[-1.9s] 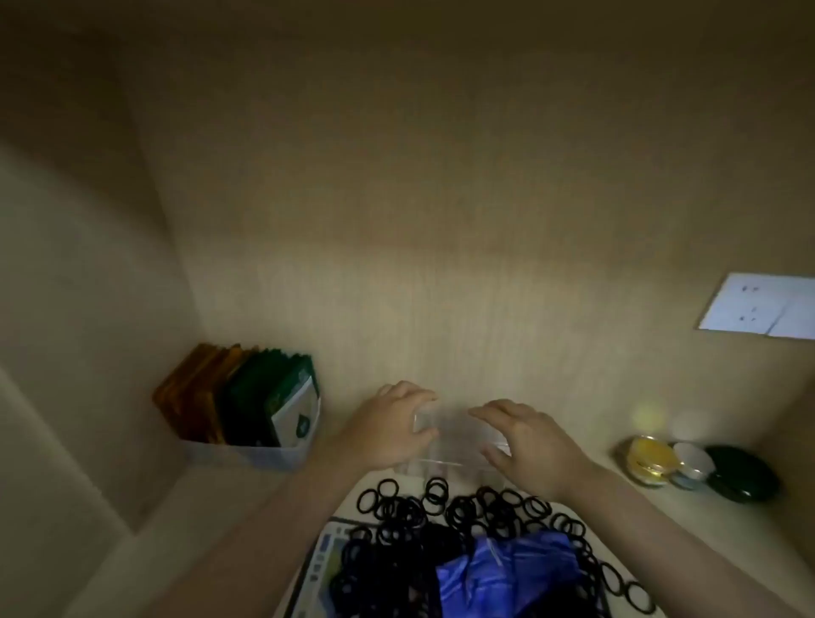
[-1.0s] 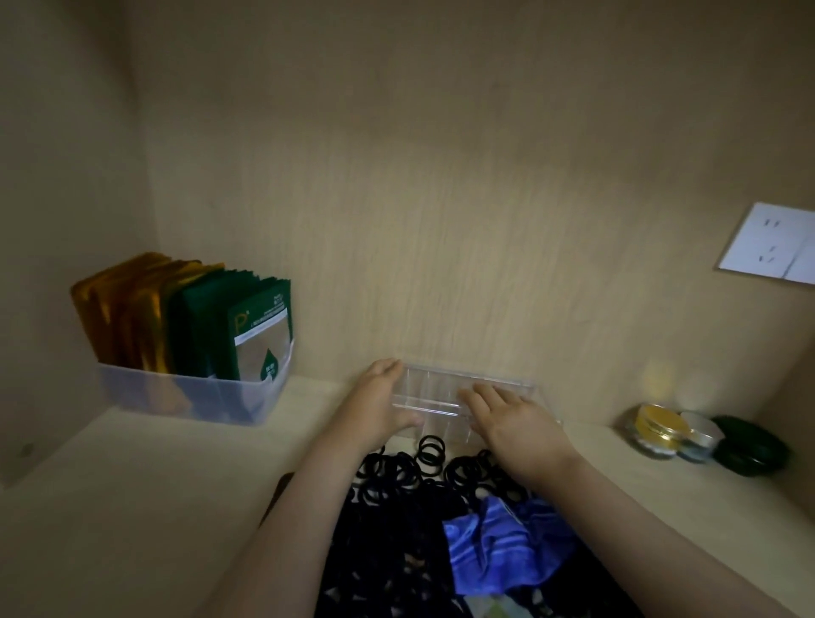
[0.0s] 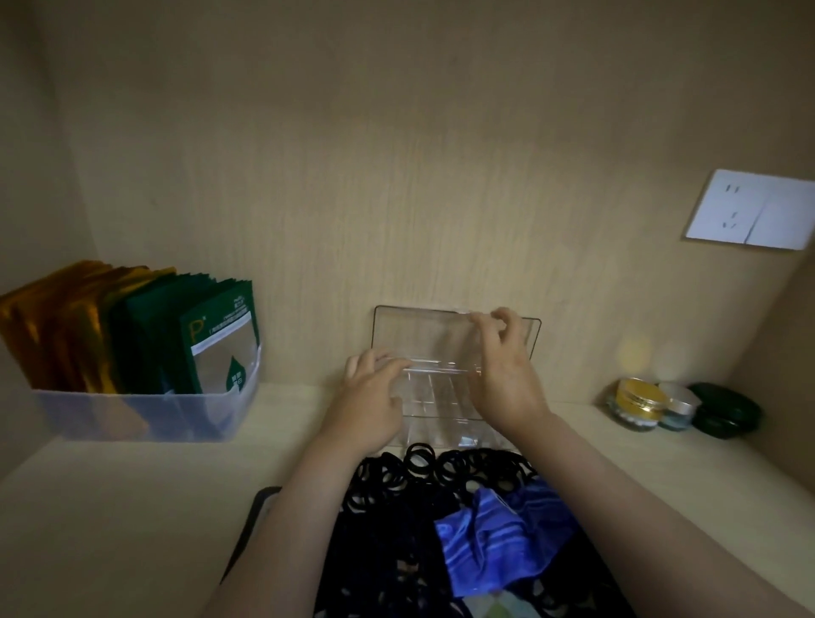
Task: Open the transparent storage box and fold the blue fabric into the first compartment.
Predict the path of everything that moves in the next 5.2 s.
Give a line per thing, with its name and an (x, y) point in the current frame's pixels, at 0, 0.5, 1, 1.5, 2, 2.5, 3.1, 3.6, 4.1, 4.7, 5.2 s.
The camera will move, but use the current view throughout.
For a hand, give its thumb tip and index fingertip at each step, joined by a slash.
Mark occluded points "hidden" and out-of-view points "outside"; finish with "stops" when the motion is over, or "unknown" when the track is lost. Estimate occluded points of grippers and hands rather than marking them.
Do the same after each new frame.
transparent storage box with hinged lid: (446, 386) (446, 397) (460, 404) stops
blue patterned fabric: (502, 538) (502, 538) (498, 542) (495, 438) (457, 379) (425, 365) (454, 394) (434, 382) (435, 379) (441, 382) (432, 365)
left hand: (388, 393)/(413, 354) (396, 403)/(413, 363) (472, 537)/(453, 513) (494, 357)/(493, 368) (466, 296)/(461, 298) (429, 291)/(431, 295) (446, 377)/(443, 340) (429, 342)/(445, 348) (431, 346)/(446, 347) (433, 342)/(445, 351) (424, 353)/(437, 336)
right hand: (478, 378)/(471, 319) (468, 404)/(463, 375) (495, 536)/(469, 505) (508, 380)/(495, 387) (488, 294)/(466, 311) (434, 371)/(425, 371) (455, 344)/(463, 312) (443, 364)/(444, 357) (447, 353)/(430, 354) (459, 338)/(443, 349) (444, 358)/(435, 342)

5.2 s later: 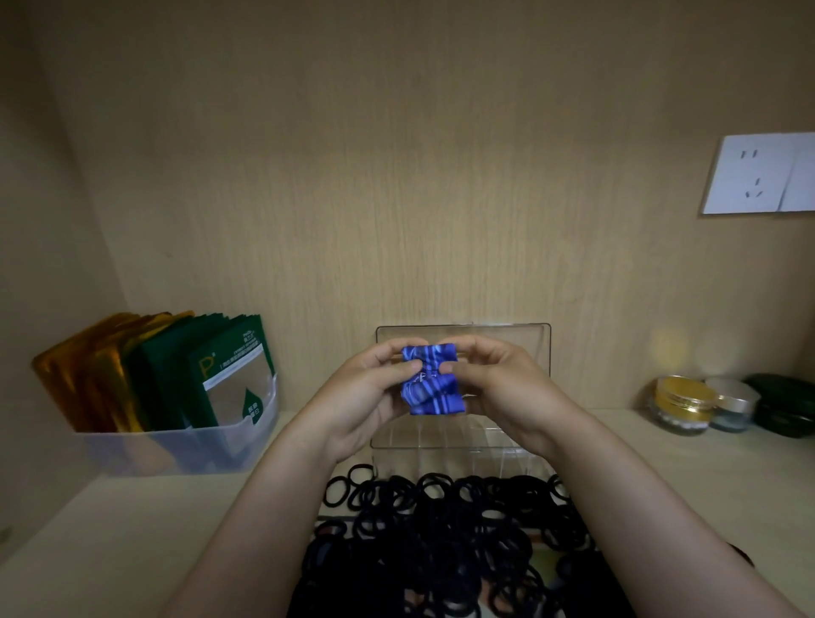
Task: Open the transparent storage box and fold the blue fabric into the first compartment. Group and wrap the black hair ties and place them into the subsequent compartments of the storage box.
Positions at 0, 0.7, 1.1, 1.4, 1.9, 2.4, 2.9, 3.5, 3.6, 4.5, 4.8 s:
blue patterned fabric: (432, 380) (433, 382) (435, 375) (418, 381) (403, 394) (381, 417) (375, 434) (372, 460) stops
bunch of black hair ties: hidden hidden hidden hidden hidden hidden hidden hidden hidden (409, 491) (399, 469)
left hand: (419, 368)/(432, 350) (431, 379)/(427, 349) (426, 381)/(436, 370) (412, 387)/(410, 368) (362, 398)/(370, 393) (369, 427)/(376, 402) (370, 426)/(380, 407) (374, 424)/(383, 414) (374, 426)/(380, 409) (415, 486)/(419, 470) (401, 478)/(412, 467)
right hand: (441, 371)/(429, 356) (443, 380)/(435, 355) (449, 381)/(438, 366) (429, 370)/(420, 360) (404, 391)/(400, 394) (361, 413)/(394, 417) (377, 418)/(377, 421) (383, 441)/(370, 446) (386, 449)/(371, 447) (406, 496)/(406, 495) (402, 474)/(409, 478)

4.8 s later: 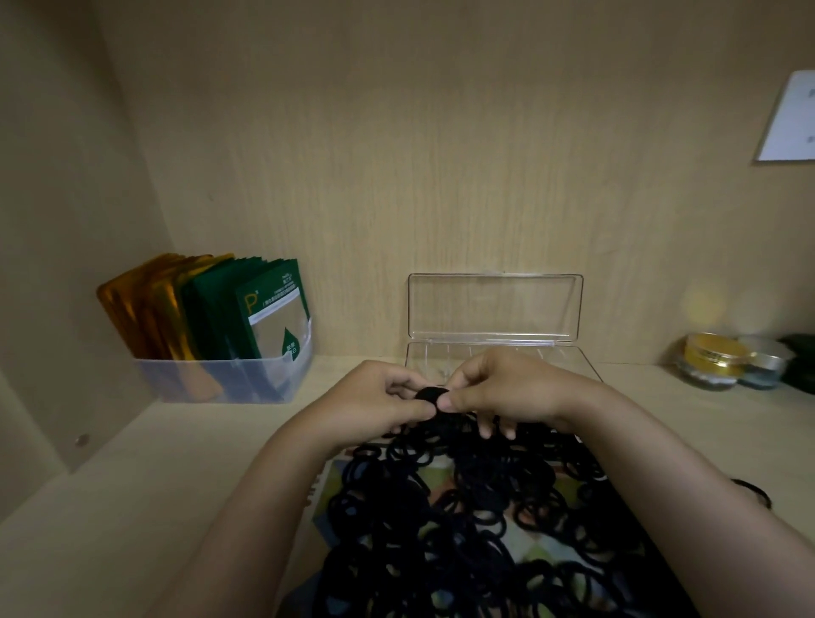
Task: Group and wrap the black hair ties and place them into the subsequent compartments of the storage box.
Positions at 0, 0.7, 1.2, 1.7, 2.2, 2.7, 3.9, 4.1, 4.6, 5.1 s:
bunch of black hair ties: (432, 400) (414, 395) (421, 394) (435, 379) (433, 379) (440, 358) (436, 381) stops
bunch of black hair ties: hidden hidden hidden hidden hidden hidden hidden hidden (472, 433) (465, 392)
left hand: (434, 408)/(445, 399) (419, 389)/(421, 403) (429, 388)/(424, 393) (436, 374)/(449, 374) (430, 379)/(428, 366) (398, 363)/(412, 344) (435, 398)/(438, 392) (456, 437)/(460, 436) (459, 454)/(454, 450) (439, 382)/(438, 396)
right hand: (436, 402)/(442, 408) (463, 454)/(451, 441) (440, 374)/(429, 376) (432, 368)/(418, 361) (434, 384)/(430, 388) (441, 352)/(450, 365) (462, 379)/(447, 387) (470, 431)/(463, 431) (487, 430)/(509, 426) (466, 387)/(473, 392)

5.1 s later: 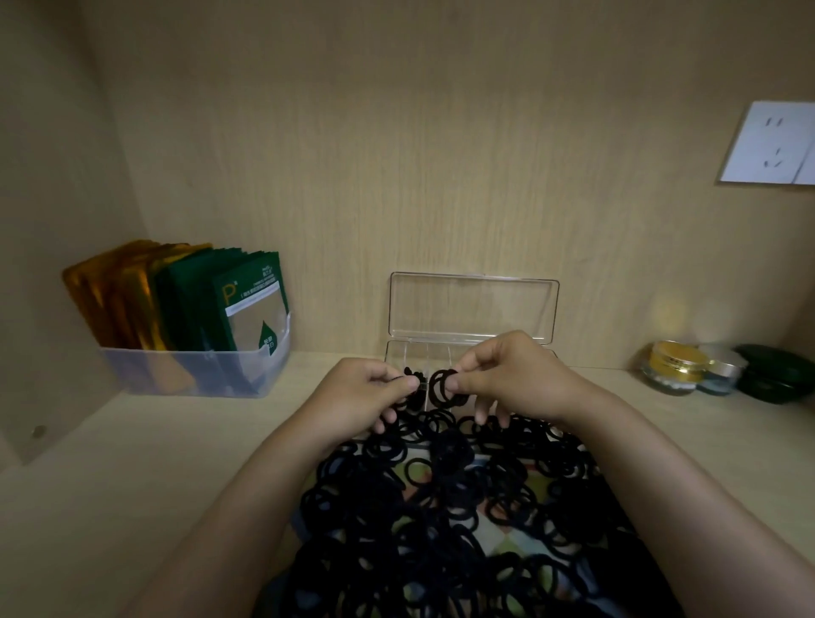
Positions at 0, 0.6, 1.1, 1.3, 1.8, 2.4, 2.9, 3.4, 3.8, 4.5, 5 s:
bunch of black hair ties: (443, 389) (413, 396) (412, 397) (412, 397) (442, 393) (402, 397) (416, 403) (436, 391) (432, 391) (426, 385) (420, 335)
left hand: (418, 379)/(416, 393) (410, 395)/(419, 397) (411, 384)/(408, 401) (412, 387)/(410, 399) (436, 369)/(445, 392) (401, 388)/(405, 391) (414, 393)/(416, 398) (431, 383)/(436, 391) (433, 396)/(436, 391) (423, 378)/(416, 370) (390, 362)/(392, 338)
right hand: (444, 383)/(450, 389) (426, 387)/(426, 392) (446, 459)/(450, 451) (450, 422)/(449, 425) (437, 388)/(444, 393) (444, 431)/(448, 428) (455, 489)/(448, 474) (436, 386)/(439, 391) (426, 390)/(438, 390) (423, 395)/(418, 389) (416, 335)/(426, 338)

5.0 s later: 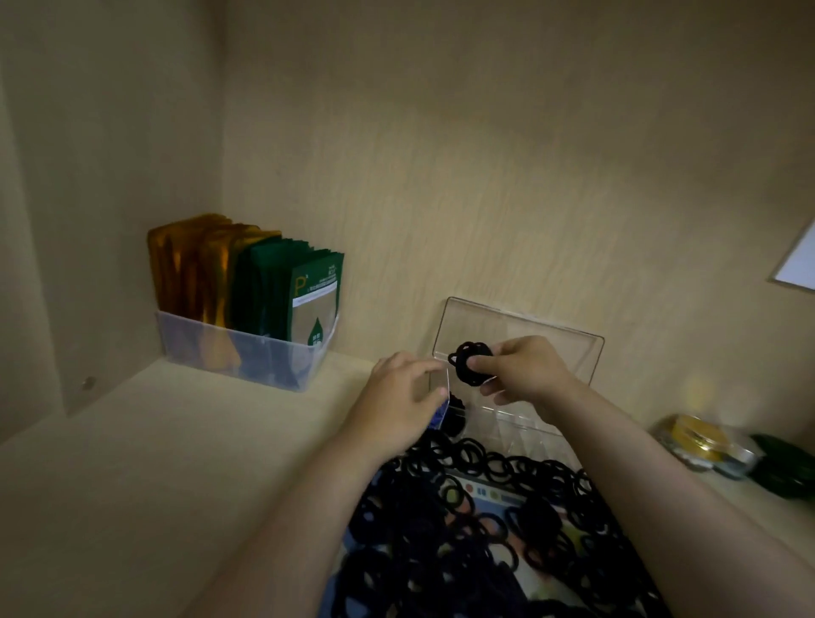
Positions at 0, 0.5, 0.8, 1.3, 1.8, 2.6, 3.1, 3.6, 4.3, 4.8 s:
bunch of black hair ties: (472, 363) (457, 393) stops
bunch of black hair ties: hidden hidden hidden hidden hidden (459, 415) (474, 424) (469, 428) (478, 423) (426, 411)
left hand: (445, 384)/(447, 361) (452, 414)/(449, 365) (449, 408)/(445, 365) (433, 393)/(440, 368) (431, 411)/(417, 418) (445, 416)/(449, 413) (476, 407)/(483, 422) (464, 422)/(483, 421) (482, 401)/(485, 418) (429, 412)/(431, 412)
right hand: (470, 363)/(478, 368) (456, 391)/(466, 387) (462, 383)/(456, 379) (477, 382)/(453, 377) (466, 445)/(490, 446) (481, 413)/(485, 429) (469, 417)/(482, 429) (473, 426)/(474, 430) (475, 417)/(482, 426) (465, 436)/(457, 420)

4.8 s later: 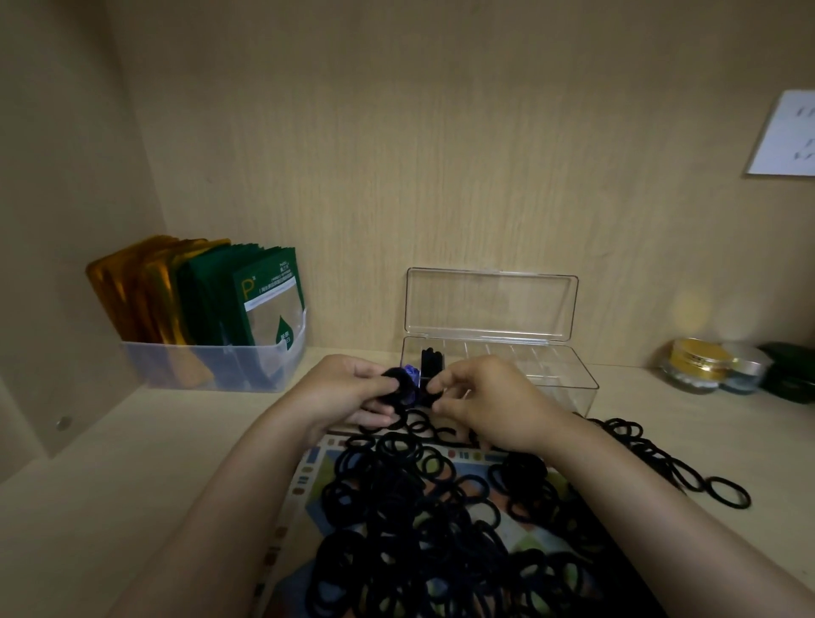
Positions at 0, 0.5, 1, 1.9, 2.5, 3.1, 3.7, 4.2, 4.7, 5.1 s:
bunch of black hair ties: (396, 387) (366, 372) (374, 375) (420, 385) (381, 363) (395, 380) (432, 382) (434, 373) (461, 343) (457, 360)
left hand: (398, 388)/(403, 387) (366, 370)/(375, 375) (373, 371)/(379, 377) (421, 382)/(431, 381) (376, 360)/(376, 358) (388, 375)/(396, 375) (435, 379)/(445, 375) (432, 371)/(442, 364) (412, 341)/(428, 343) (439, 390)/(437, 341)
right hand: (435, 404)/(427, 390) (429, 411)/(419, 411) (427, 421)/(422, 424) (423, 379)/(429, 390) (395, 442)/(396, 433) (427, 374)/(417, 382) (438, 373)/(430, 371) (432, 379)/(424, 372) (461, 340)/(462, 347) (456, 353)/(470, 367)

